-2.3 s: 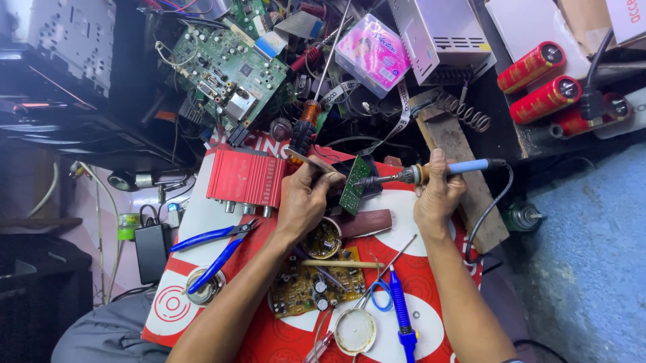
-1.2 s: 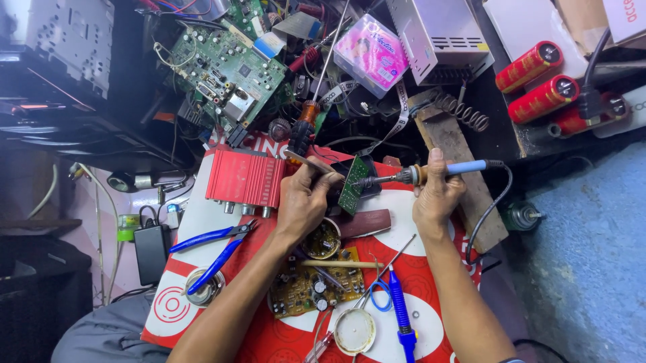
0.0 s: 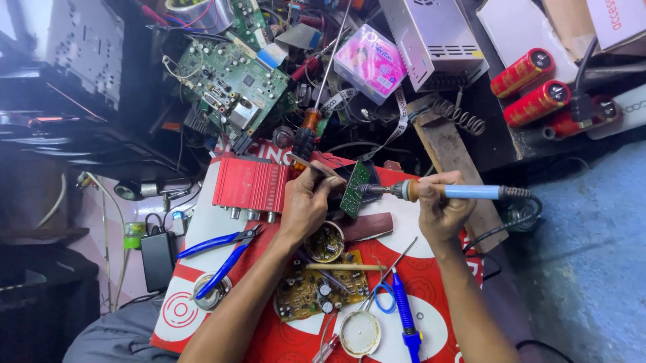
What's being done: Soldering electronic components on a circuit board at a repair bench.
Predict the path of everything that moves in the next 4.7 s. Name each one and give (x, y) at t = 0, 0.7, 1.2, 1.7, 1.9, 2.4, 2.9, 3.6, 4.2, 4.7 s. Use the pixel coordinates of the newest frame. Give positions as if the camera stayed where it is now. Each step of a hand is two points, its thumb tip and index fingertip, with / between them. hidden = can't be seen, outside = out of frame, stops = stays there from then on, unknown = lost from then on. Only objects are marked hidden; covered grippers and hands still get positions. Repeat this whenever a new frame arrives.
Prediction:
blue-handled soldering iron: (432, 191) (401, 254) (401, 255) (394, 258) (394, 259) stops
right hand: (426, 178)/(421, 188) (392, 254)/(397, 247) (391, 257)/(397, 251) (381, 257)/(385, 253) stops

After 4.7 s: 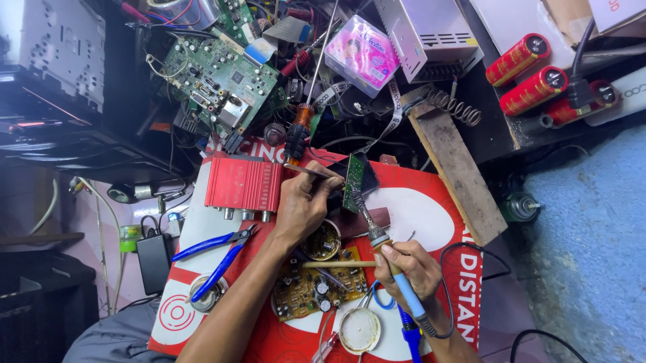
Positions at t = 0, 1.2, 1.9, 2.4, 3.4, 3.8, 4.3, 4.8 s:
blue-handled soldering iron: (389, 257) (397, 253) (394, 255) (399, 252) (395, 253) (394, 253) (395, 253) (410, 241)
right hand: (378, 254)/(384, 251) (392, 249)/(398, 248) (390, 252)/(394, 250) (394, 248)/(399, 250) (387, 250)/(394, 249) (385, 252)/(392, 249) (385, 251)/(392, 249) (405, 237)/(403, 237)

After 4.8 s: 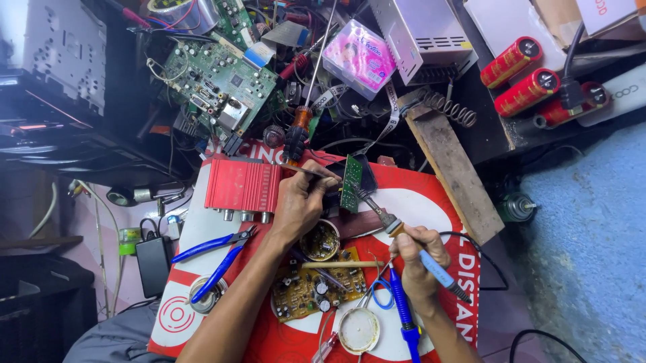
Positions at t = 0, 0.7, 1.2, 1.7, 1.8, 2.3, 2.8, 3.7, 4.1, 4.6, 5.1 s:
blue-handled soldering iron: (409, 241) (413, 242) (413, 242) (398, 250) (395, 252) (398, 248) (405, 245) (407, 246) (406, 248) (400, 252) (397, 253)
right hand: (404, 237)/(402, 237) (411, 237)/(410, 237) (413, 237)/(410, 235) (393, 248)/(395, 247) (390, 249)/(394, 248) (393, 246)/(397, 246) (401, 242)/(402, 241) (405, 243)/(404, 241) (404, 245)/(403, 243) (397, 248)/(399, 247) (390, 248)/(395, 250)

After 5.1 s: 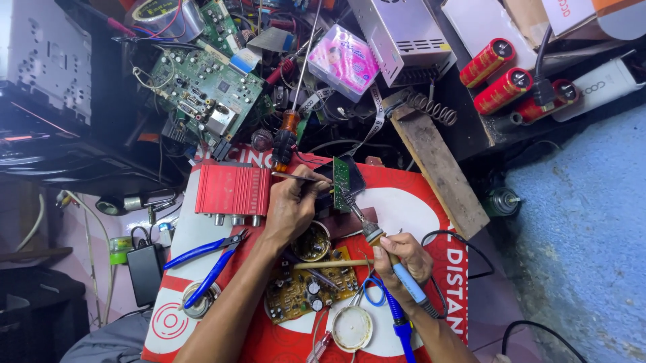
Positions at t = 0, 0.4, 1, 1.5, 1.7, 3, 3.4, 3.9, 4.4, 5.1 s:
metal tweezers: (299, 178) (298, 178) (299, 181) (304, 183) (304, 183) (298, 180) (312, 191) stops
left hand: (321, 182)/(327, 185) (320, 181)/(328, 184) (322, 185)/(328, 185) (311, 193)/(329, 186) (318, 190)/(330, 184) (317, 184)/(328, 183) (329, 190)/(331, 189) (332, 192)/(329, 192) (324, 191)/(326, 192) (326, 189)/(328, 188)

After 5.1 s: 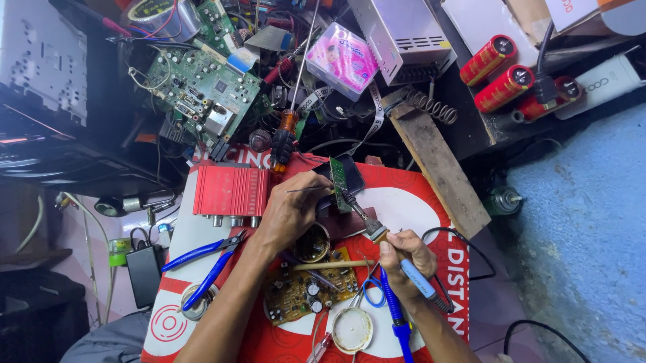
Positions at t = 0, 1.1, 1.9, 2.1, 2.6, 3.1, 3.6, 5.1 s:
blue-handled soldering iron: (390, 247) (392, 245) (397, 243) (396, 246) (389, 247) (384, 249) (389, 244) (408, 160)
metal tweezers: (309, 189) (304, 185) (303, 178) (301, 180) (295, 177) stops
left hand: (325, 189)/(327, 189) (327, 187)/(326, 187) (326, 186)/(324, 188) (325, 186)/(323, 186) (317, 181)/(321, 185) (316, 180)/(319, 187) (316, 182)/(317, 188) (323, 180)/(327, 179)
right hand: (387, 244)/(389, 246) (389, 241)/(390, 243) (395, 240)/(394, 243) (395, 241)/(394, 242) (384, 244)/(387, 241) (378, 243)/(380, 244) (388, 237)/(388, 241) (409, 143)/(398, 160)

